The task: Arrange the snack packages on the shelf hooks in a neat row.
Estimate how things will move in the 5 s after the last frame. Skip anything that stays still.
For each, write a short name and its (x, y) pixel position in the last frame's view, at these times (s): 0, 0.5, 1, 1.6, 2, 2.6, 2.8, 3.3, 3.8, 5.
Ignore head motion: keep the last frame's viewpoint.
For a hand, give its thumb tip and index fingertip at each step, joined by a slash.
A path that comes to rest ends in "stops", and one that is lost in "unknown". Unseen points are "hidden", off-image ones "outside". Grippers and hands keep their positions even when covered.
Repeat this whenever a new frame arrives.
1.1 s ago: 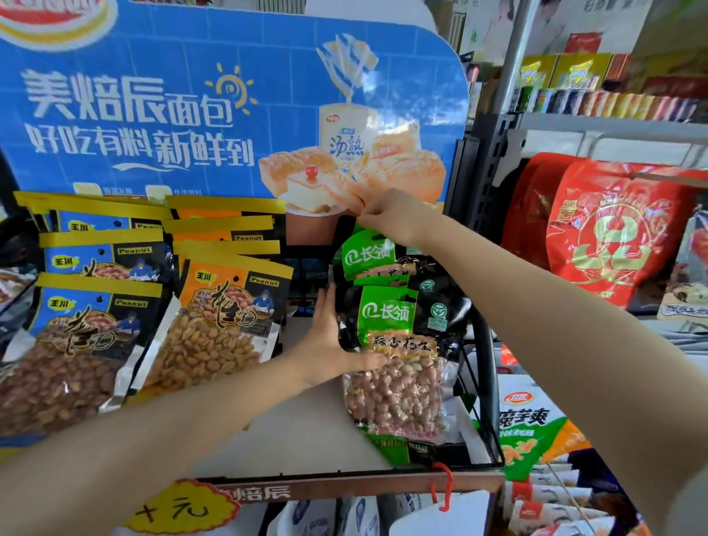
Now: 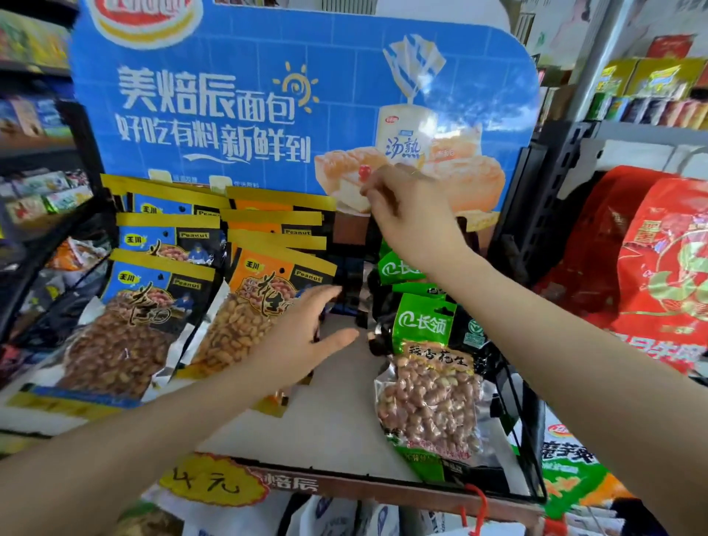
orange peanut packet: (254, 320) (246, 329) (251, 331) (246, 339) stops
blue peanut packet: (127, 335) (127, 335) (127, 335) (124, 321) (120, 311) (91, 311) (88, 309) (66, 308) outside outside
blue peanut packet: (177, 203) (177, 203) (177, 203) (177, 203) (163, 202) (171, 203) (159, 204) (163, 204) (160, 206) (150, 211)
left hand: (361, 329)/(343, 274) (226, 381)/(222, 294) (221, 382)/(218, 294) (121, 399)/(145, 307) (131, 385)/(139, 291) (129, 381)/(103, 286) (128, 380)/(105, 291) (129, 381)/(111, 290) (98, 198)/(107, 177) (128, 165)/(125, 170)
right hand: (376, 187)/(366, 186) (327, 272)/(321, 285) (311, 253)/(318, 237) (209, 252)/(201, 247) (182, 202)/(174, 170) (171, 182)/(177, 172) (159, 180)/(156, 179) (143, 175)/(168, 176) (160, 183)/(160, 180) (142, 197)/(152, 187)

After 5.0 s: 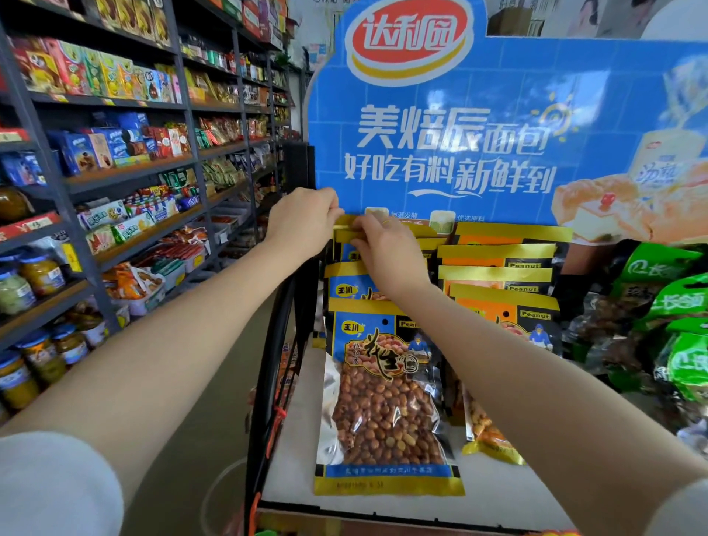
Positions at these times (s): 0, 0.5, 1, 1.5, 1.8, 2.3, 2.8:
blue peanut packet: (354, 249) (379, 247) (386, 246) (382, 241) (377, 249) (372, 249) (368, 250)
blue peanut packet: (346, 225) (338, 238) (342, 234) (375, 223) (379, 221) (364, 222) (364, 222)
left hand: (341, 204)/(330, 208) (341, 214)/(330, 218) (336, 211)/(339, 213) (360, 233)/(351, 233) (328, 236)/(321, 232) (329, 234)/(334, 245) (330, 236)/(326, 242)
right hand: (356, 236)/(357, 224) (404, 222)/(406, 217) (405, 220)/(404, 225) (407, 216)/(408, 225) (415, 214)/(415, 218) (404, 251)/(378, 216) (383, 228)/(373, 228)

